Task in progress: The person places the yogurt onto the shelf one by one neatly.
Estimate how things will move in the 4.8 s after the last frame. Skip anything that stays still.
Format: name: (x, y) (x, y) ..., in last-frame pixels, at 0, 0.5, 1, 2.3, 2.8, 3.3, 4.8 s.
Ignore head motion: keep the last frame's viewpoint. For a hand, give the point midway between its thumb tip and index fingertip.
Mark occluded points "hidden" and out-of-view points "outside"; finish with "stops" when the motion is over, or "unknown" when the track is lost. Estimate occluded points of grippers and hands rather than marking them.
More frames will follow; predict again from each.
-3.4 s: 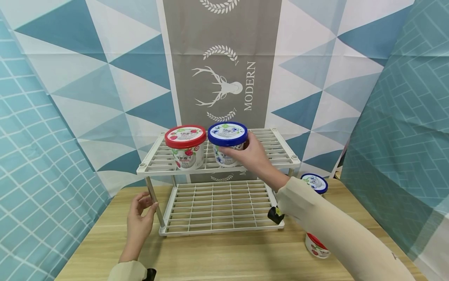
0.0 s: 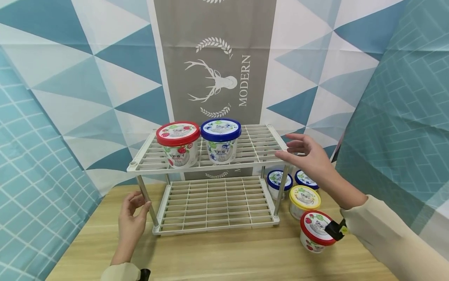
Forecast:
right hand: (281, 144) (299, 153) (313, 175) (329, 215) (327, 226) (324, 234) (319, 234)

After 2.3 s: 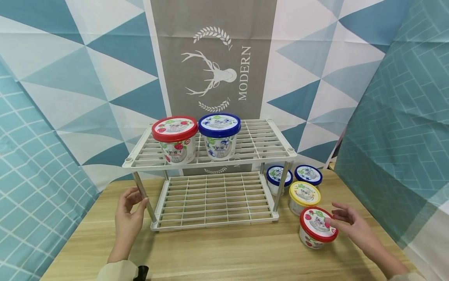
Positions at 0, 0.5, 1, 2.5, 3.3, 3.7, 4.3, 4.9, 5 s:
yogurt tub with red lid: (316, 229) (316, 229) (318, 229) (318, 229) (322, 224) (318, 222) (312, 221) (307, 219) (306, 218)
right hand: (329, 212) (328, 224) (324, 231) (319, 231) (324, 226) (319, 224) (315, 221) (309, 219) (307, 218)

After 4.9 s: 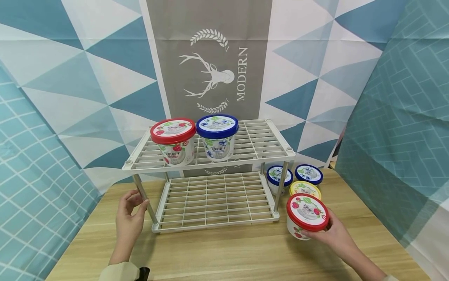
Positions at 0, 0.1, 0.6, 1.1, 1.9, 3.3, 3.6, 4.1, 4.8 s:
yogurt tub with red lid: (306, 218) (304, 217) (298, 216) (294, 211) (292, 200) (290, 178) (288, 172) (285, 162) (283, 148)
right hand: (309, 218) (307, 217) (300, 215) (296, 211) (294, 198) (293, 174) (290, 170) (288, 157) (283, 143)

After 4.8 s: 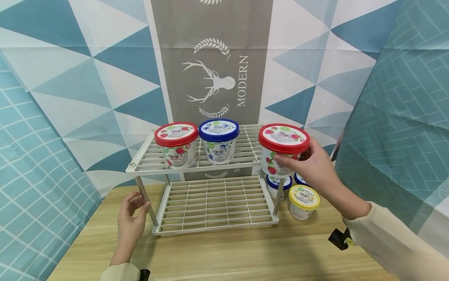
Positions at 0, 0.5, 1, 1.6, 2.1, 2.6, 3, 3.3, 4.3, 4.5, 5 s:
yogurt tub with red lid: (282, 151) (275, 144) (271, 141) (269, 139) (265, 138) (264, 138) (263, 138) stops
right hand: (282, 146) (275, 138) (271, 134) (270, 132) (267, 132) (265, 132) unknown

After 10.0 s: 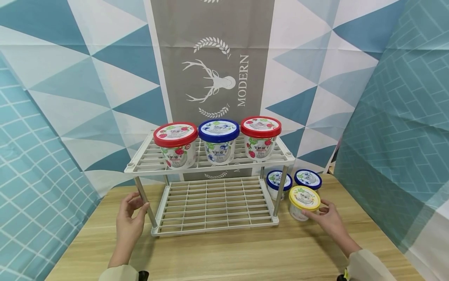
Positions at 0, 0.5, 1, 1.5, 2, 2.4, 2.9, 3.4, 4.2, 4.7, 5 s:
right hand: (312, 206) (309, 207) (305, 209) (304, 208) (303, 207) (304, 207) (309, 208) (309, 207) (308, 208) (306, 214) (304, 215)

